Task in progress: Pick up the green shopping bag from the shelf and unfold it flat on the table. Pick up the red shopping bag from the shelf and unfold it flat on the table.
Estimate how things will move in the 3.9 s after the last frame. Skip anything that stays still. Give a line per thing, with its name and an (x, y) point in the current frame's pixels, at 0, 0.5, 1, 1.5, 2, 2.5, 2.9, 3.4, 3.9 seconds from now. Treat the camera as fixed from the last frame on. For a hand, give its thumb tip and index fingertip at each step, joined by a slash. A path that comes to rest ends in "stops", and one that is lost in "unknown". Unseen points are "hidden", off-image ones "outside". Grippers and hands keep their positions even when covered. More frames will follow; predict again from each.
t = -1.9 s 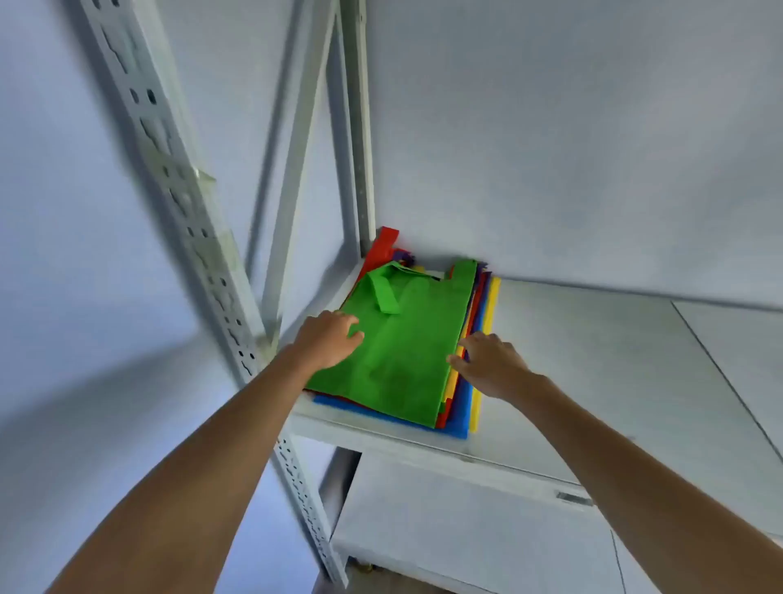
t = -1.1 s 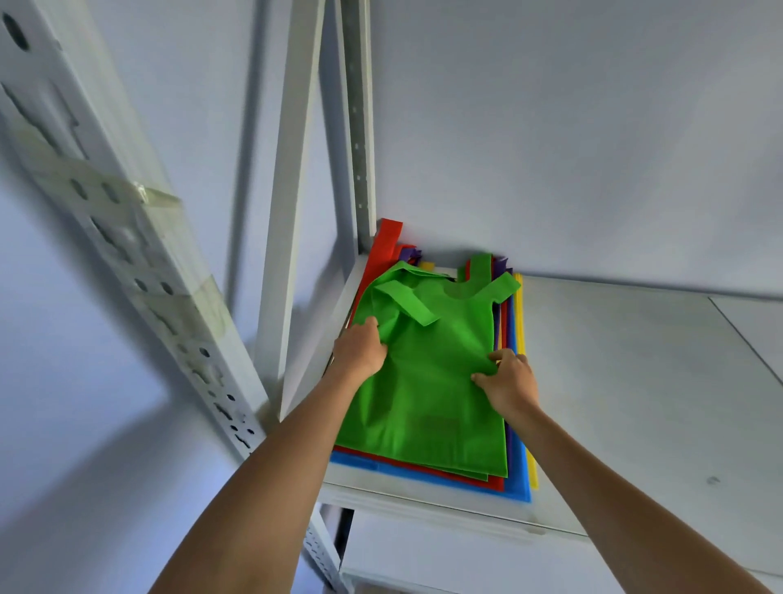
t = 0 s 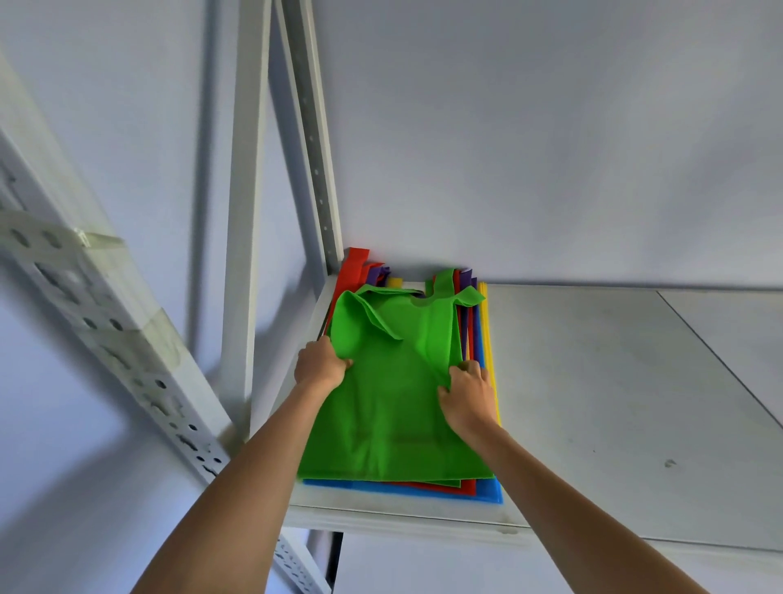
green shopping bag: (394, 389) (398, 392) (402, 394) (417, 405) (497, 334) (635, 231) (583, 398) (590, 406) (594, 407)
left hand: (352, 358)/(331, 351) (354, 353)/(314, 343) (355, 357)/(319, 361) (361, 364)/(336, 377) (443, 289)/(427, 295) (551, 174)/(543, 198) (522, 366)/(501, 369) (521, 377)/(506, 376) (385, 308)/(375, 325)
right hand: (443, 384)/(449, 382) (447, 386)/(461, 363) (459, 394)/(465, 400) (491, 410)/(487, 414) (589, 305)/(614, 337) (776, 203)/(755, 239) (686, 426)/(682, 427) (688, 424)/(702, 443) (565, 350)/(559, 357)

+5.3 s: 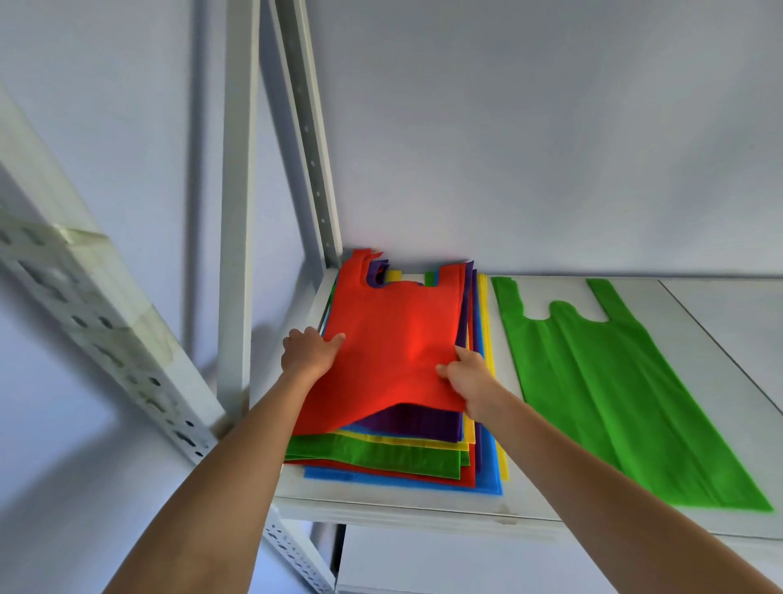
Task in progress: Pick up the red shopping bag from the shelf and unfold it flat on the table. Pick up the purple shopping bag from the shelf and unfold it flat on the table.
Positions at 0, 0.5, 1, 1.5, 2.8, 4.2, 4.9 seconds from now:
red shopping bag: (391, 349) (414, 392) (582, 312) outside (751, 393) stops
purple shopping bag: (410, 423) (410, 423) (410, 423) (410, 423) (410, 423) (410, 366) (473, 360)
left hand: (341, 331)/(313, 336) (363, 341)/(349, 345) (483, 259)/(490, 262) (722, 201)/(708, 193) (429, 302)/(418, 307) (360, 378)/(344, 370) (407, 296)/(402, 296)
right hand: (440, 370)/(431, 355) (480, 421)/(465, 399) (679, 314)/(672, 311) outside (560, 332)/(551, 322) (463, 383)/(468, 374) (541, 356)/(528, 348)

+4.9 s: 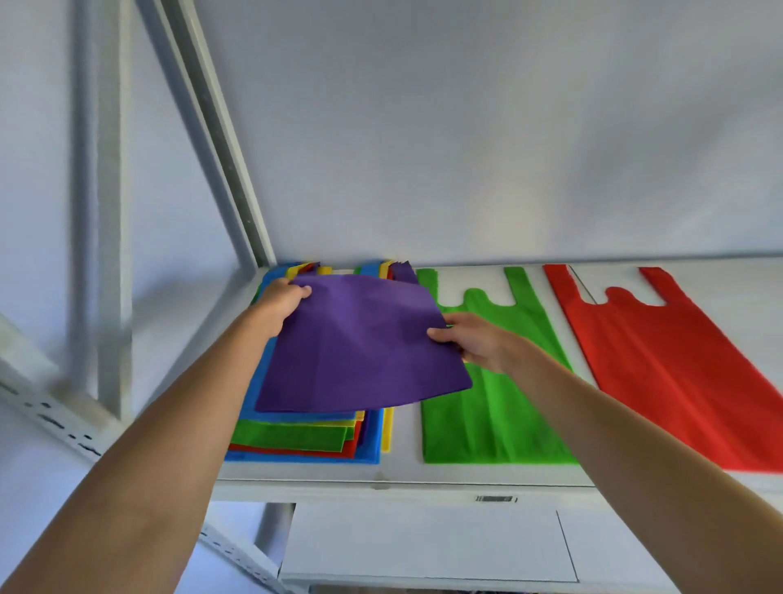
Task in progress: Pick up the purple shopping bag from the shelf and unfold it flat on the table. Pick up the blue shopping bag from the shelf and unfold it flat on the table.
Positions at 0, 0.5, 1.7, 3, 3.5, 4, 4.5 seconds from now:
purple shopping bag: (361, 343) (674, 263) outside stops
blue shopping bag: (257, 386) (257, 386) (257, 386) (315, 352) (316, 357) (323, 369) (328, 378)
left hand: (310, 288)/(310, 288) (572, 206)/(588, 214) (756, 284)/(737, 290) (260, 352)/(237, 366) (256, 366)/(252, 345) (279, 363)/(259, 364) (295, 363)/(257, 363)
right hand: (425, 336)/(415, 330) (780, 249)/(766, 236) outside (346, 368)/(370, 359) (349, 372)/(354, 367) (361, 371)/(367, 369) (366, 402)/(370, 387)

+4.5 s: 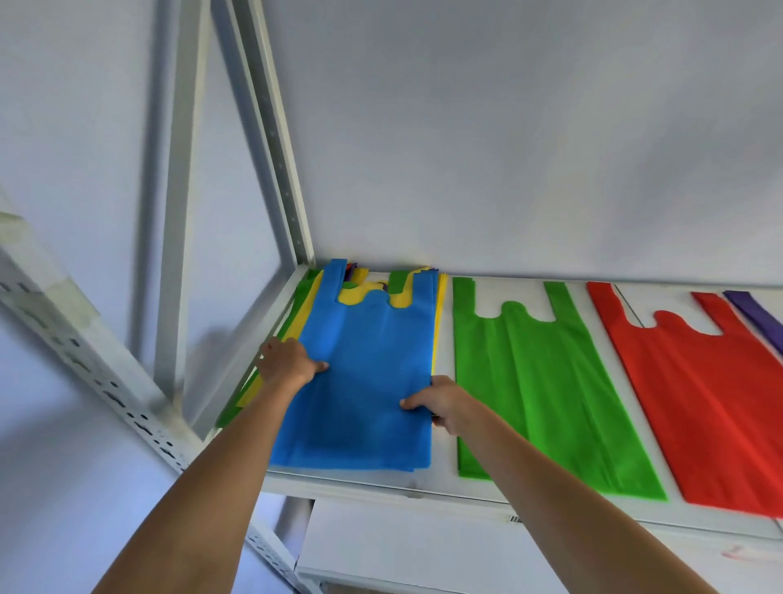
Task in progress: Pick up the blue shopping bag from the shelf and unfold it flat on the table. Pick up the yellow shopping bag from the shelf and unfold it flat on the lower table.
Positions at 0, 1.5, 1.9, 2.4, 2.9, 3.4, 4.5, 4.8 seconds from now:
blue shopping bag: (361, 380) outside outside outside outside outside hidden hidden
yellow shopping bag: (297, 321) (297, 321) (297, 321) (297, 321) (297, 321) (297, 321) (315, 360) (318, 381)
left hand: (330, 362)/(293, 358) outside outside outside outside (556, 275)/(533, 271) (299, 371)/(289, 358) (308, 359)/(295, 357)
right hand: (400, 408)/(404, 393) outside outside outside outside (665, 303)/(652, 285) (399, 370)/(410, 369) (392, 389)/(410, 380)

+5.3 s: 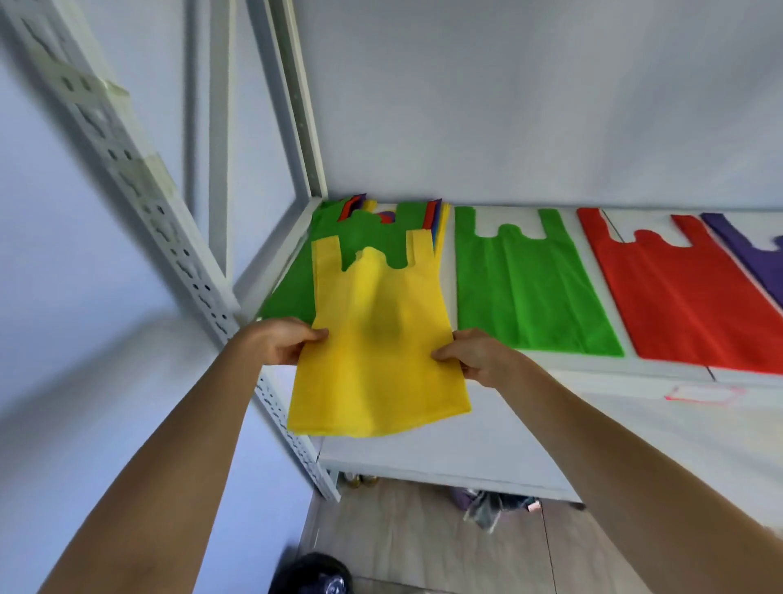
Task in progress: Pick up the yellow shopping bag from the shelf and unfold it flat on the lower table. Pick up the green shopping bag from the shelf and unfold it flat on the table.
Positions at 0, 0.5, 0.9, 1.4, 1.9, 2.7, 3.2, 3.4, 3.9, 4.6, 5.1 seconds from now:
yellow shopping bag: (377, 347) (424, 519) (424, 514) (402, 369) (404, 417) (398, 433) stops
green shopping bag: (349, 233) (349, 233) (349, 233) (349, 233) (349, 233) (349, 233) (349, 233) (349, 233) (366, 295) (374, 335) (382, 333)
left hand: (329, 333)/(331, 339) (366, 521)/(368, 523) (365, 455)/(361, 451) (361, 349)/(364, 348) (364, 409)/(362, 409) (372, 401)/(362, 405) (325, 273)/(322, 283) (318, 253)/(316, 261) (307, 251)/(310, 258) (329, 285)/(303, 285) (326, 273)/(317, 282)
right hand: (431, 356)/(431, 345) (507, 588)/(496, 572) (462, 487)/(460, 475) (434, 390)/(436, 379) (437, 446)/(442, 433) (468, 425)/(467, 414) (451, 300)/(441, 306) (412, 268)/(410, 279) (388, 288)/(403, 287) (401, 309)/(408, 317) (427, 294)/(422, 311)

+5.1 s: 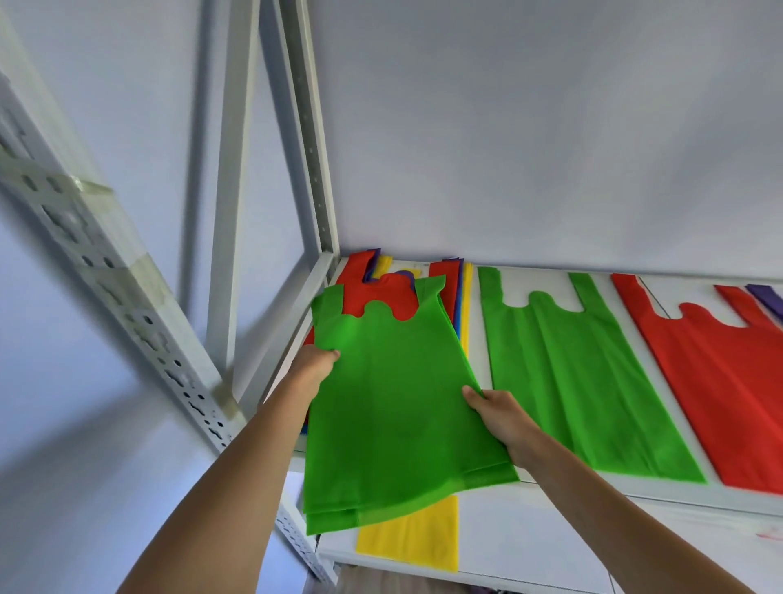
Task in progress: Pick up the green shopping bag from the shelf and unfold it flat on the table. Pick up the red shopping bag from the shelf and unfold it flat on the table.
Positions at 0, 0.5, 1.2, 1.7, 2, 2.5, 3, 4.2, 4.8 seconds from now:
green shopping bag: (398, 410) (447, 361) (585, 349) (568, 375) stops
red shopping bag: (379, 294) (379, 294) (379, 294) (379, 294) (379, 294) (376, 357) (376, 357) (735, 201) (774, 406)
left hand: (340, 353)/(328, 360) (386, 295)/(390, 284) (515, 301)/(501, 288) (474, 302)/(467, 284) (369, 303)/(369, 297) (339, 330)/(340, 325) (339, 329)/(340, 326) (650, 135)/(656, 127) (678, 352)/(654, 338)
right hand: (461, 389)/(454, 408) (517, 357)/(507, 352) (652, 374)/(647, 359) (635, 392)/(646, 357) (466, 344)/(468, 340) (418, 364)/(429, 361) (425, 362)/(419, 357) outside outside

